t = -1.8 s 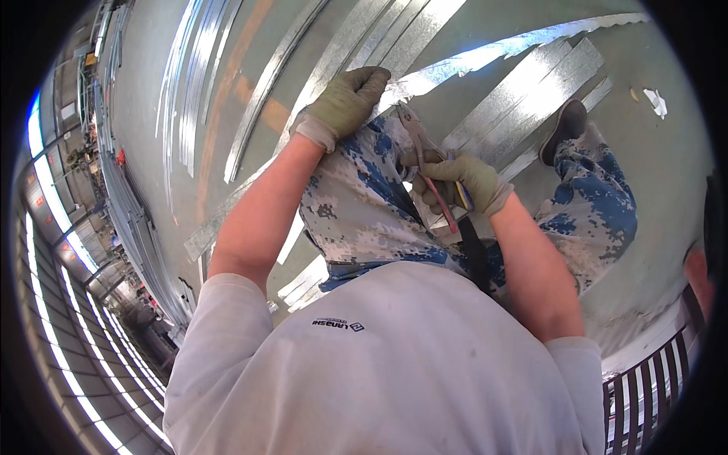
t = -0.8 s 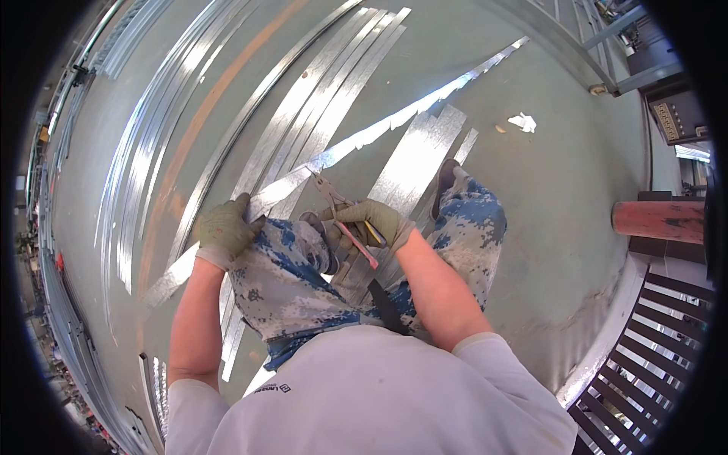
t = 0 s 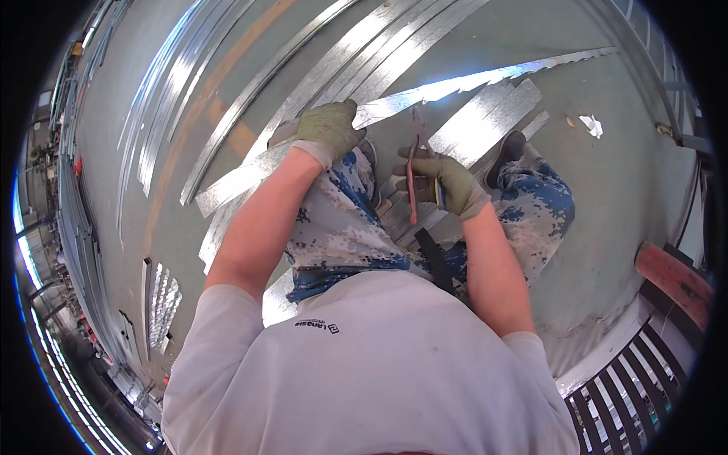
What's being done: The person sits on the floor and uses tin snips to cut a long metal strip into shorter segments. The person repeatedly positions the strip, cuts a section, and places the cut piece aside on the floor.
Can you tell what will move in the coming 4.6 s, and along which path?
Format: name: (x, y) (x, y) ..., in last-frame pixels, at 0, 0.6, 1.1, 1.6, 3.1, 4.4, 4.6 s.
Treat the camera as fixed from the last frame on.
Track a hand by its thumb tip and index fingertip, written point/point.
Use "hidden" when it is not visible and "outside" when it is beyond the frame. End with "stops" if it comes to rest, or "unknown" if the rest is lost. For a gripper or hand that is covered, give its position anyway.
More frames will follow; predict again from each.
long notched metal strip: (423, 94) (406, 100) (405, 101) stops
red-handled tin snips: (419, 159) (400, 168) (401, 168) (401, 169) (402, 170) (391, 174) (393, 175)
left hand: (364, 132)/(351, 115) (366, 131)/(351, 114) (365, 130)/(352, 113) (364, 132)/(353, 115) (366, 141)/(359, 112) (357, 113)/(352, 109) (357, 111)/(351, 111)
right hand: (415, 161)/(403, 156) (390, 176)/(390, 169) (388, 176)/(389, 169) (393, 179)/(390, 173) (390, 182)/(396, 180) (386, 182)/(378, 180) (387, 180)/(373, 180)

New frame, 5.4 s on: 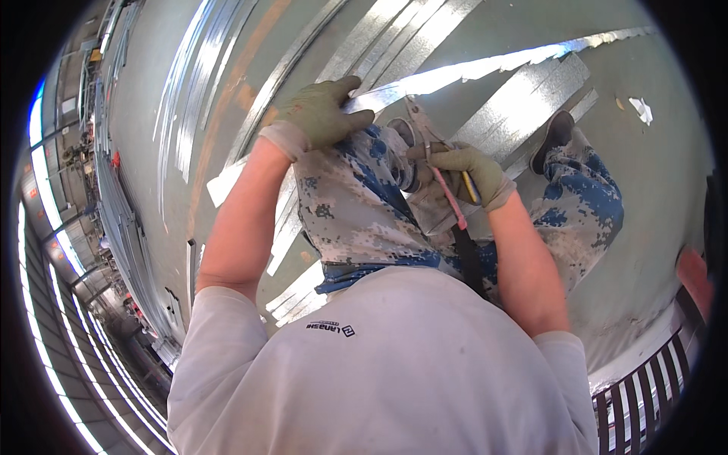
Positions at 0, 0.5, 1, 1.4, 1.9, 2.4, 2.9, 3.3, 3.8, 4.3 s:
long notched metal strip: (438, 78) (465, 64) (477, 75) (477, 75) (476, 75) (477, 75) (478, 77) (479, 76) (481, 76) (487, 83)
red-handled tin snips: (433, 154) (479, 127) (459, 154) (450, 161) (448, 157) (449, 158) (449, 161) (448, 155) (454, 144) (466, 142)
left hand: (369, 115)/(354, 83) (384, 118)/(366, 97) (396, 131)/(380, 108) (398, 129)/(382, 106) (396, 130)/(382, 108) (397, 131)/(382, 108) (395, 130)/(382, 111) (395, 129)/(381, 112) (397, 128)/(385, 110) (405, 122)/(399, 105)
right hand: (432, 155)/(413, 155) (479, 124)/(458, 119) (450, 158)/(442, 153) (437, 172)/(438, 167) (438, 170)/(439, 163) (438, 170)/(438, 163) (437, 176)/(431, 162) (439, 176)/(438, 165) (450, 163)/(459, 153) (459, 163)/(458, 159)

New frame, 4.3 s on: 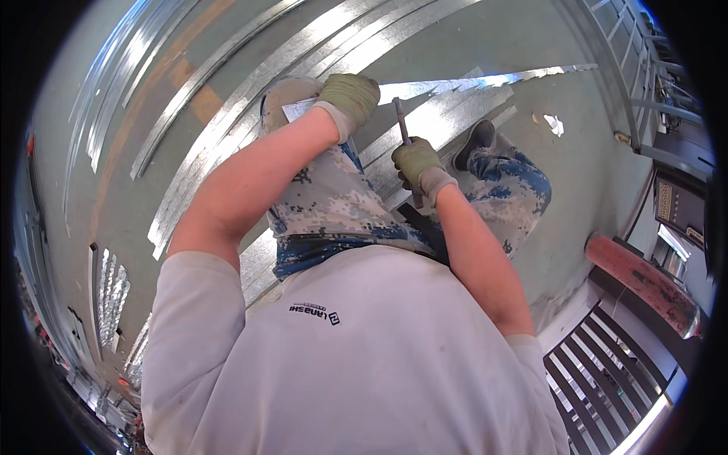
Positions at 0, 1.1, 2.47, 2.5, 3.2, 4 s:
long notched metal strip: (449, 85) (459, 89) (445, 83) (445, 83) (433, 84) (434, 86)
red-handled tin snips: (405, 136) (404, 132) (391, 148) (391, 148) (395, 150) (397, 149)
left hand: (368, 106)/(363, 92) (365, 109)/(366, 102) (358, 113)/(356, 85) (357, 113)/(355, 85) (350, 114)/(351, 86) (346, 116)/(351, 87)
right hand: (398, 155)/(395, 151) (403, 151)/(410, 148) (384, 152)/(385, 154) (384, 151)/(385, 154) (389, 151)/(378, 150) (401, 149)/(377, 147)

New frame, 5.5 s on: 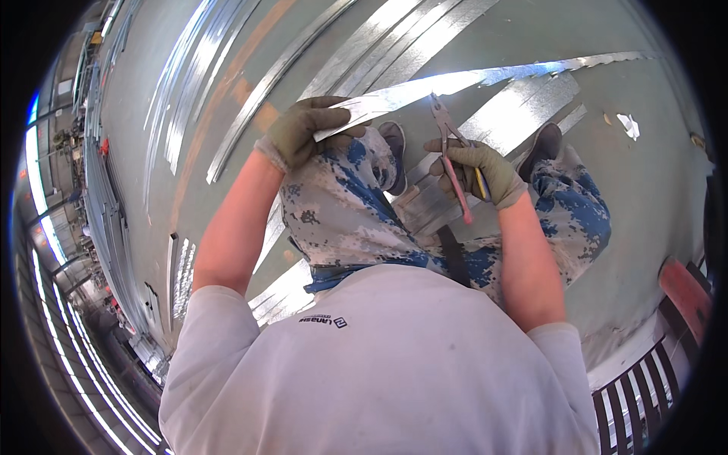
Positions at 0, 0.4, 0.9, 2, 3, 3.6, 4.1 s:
red-handled tin snips: (452, 148) (437, 165) (421, 169) (422, 171) (417, 173) (419, 174) (425, 170)
left hand: (345, 115)/(351, 105) (366, 106)/(370, 100) (373, 109)/(381, 103) stops
right hand: (452, 148)/(431, 147) (428, 174)/(421, 169) (408, 181)/(406, 175) (406, 183)/(406, 172) (399, 185)/(401, 178) (402, 185)/(401, 182) (411, 187)/(410, 176)

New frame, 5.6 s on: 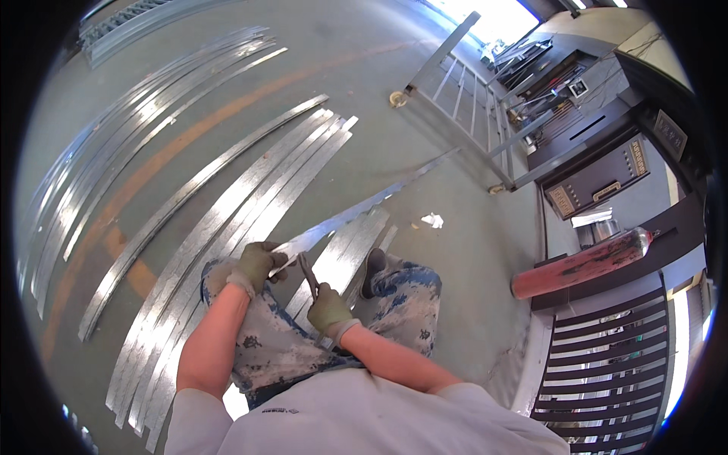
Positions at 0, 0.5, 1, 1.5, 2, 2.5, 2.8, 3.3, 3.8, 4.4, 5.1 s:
long notched metal strip: (355, 212) (343, 228) (334, 231) (334, 234) (331, 235) (326, 237) (324, 237) (330, 232) (347, 227) (359, 232) (371, 230)
red-handled tin snips: (311, 278) (313, 288) (306, 303) (307, 305) (309, 302) (309, 303) (310, 298) (307, 301) (313, 306) (322, 313) (356, 298)
left hand: (284, 258)/(288, 251) (285, 258)/(281, 256) (277, 254)/(275, 257) (285, 259)/(272, 260) (279, 261)/(273, 260) (275, 262)/(273, 261) (276, 261)/(272, 260) (277, 258)/(270, 256) (274, 266)/(271, 263) (288, 265)/(290, 259) (321, 266)/(324, 257)
right hand: (317, 302)/(321, 292) (314, 305)/(320, 300) (301, 312)/(297, 314) (302, 314)/(297, 313) (303, 308)/(302, 314) (307, 310)/(297, 315) (314, 303)/(298, 310) (307, 306)/(293, 311) (310, 307)/(297, 312) (319, 315)/(302, 314) (353, 293)/(340, 286)

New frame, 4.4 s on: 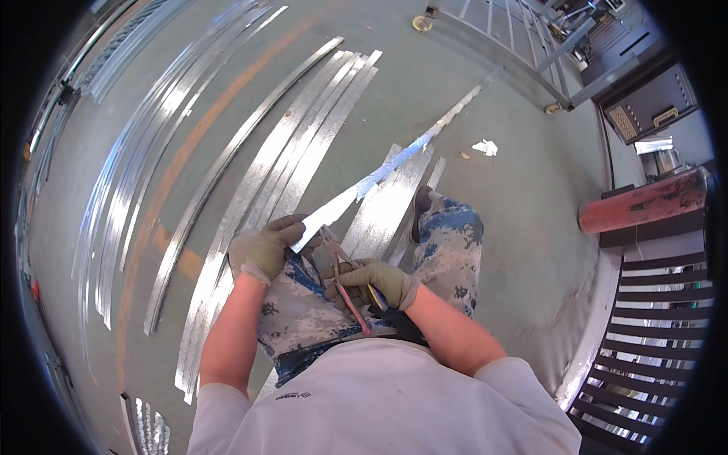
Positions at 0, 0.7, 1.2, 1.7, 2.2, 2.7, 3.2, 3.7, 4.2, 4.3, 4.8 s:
long notched metal strip: (381, 174) (386, 172) (407, 171) (408, 172) (413, 158) (416, 148) (419, 159) (420, 173) (414, 203) (413, 208) (383, 242)
red-handled tin snips: (346, 273) (383, 252) (413, 250) (420, 243) (431, 225) (423, 197) (422, 197) (420, 207) (410, 242) (407, 253) (364, 298)
small wooden folding stool: hidden hidden hidden hidden hidden (359, 347) (338, 363) (228, 276) (246, 255) (256, 248) (239, 290)
left hand: (302, 226)/(308, 217) (332, 223)/(340, 211) (384, 246)/(380, 224) (286, 247)/(281, 220) (310, 345)/(311, 329) (307, 346)/(306, 337) (284, 354)/(282, 350) (211, 258)/(207, 264) (228, 233)/(226, 243) (234, 238)/(230, 242) (235, 225)/(230, 222)
right hand: (341, 276)/(327, 275) (376, 248)/(365, 239) (409, 248)/(404, 245) (428, 228)/(419, 206) (438, 205)/(431, 194) (417, 193)/(415, 190) (407, 197)/(409, 197) (406, 205)/(407, 204) (393, 240)/(398, 241) (390, 249)/(395, 249) (353, 297)/(353, 293)

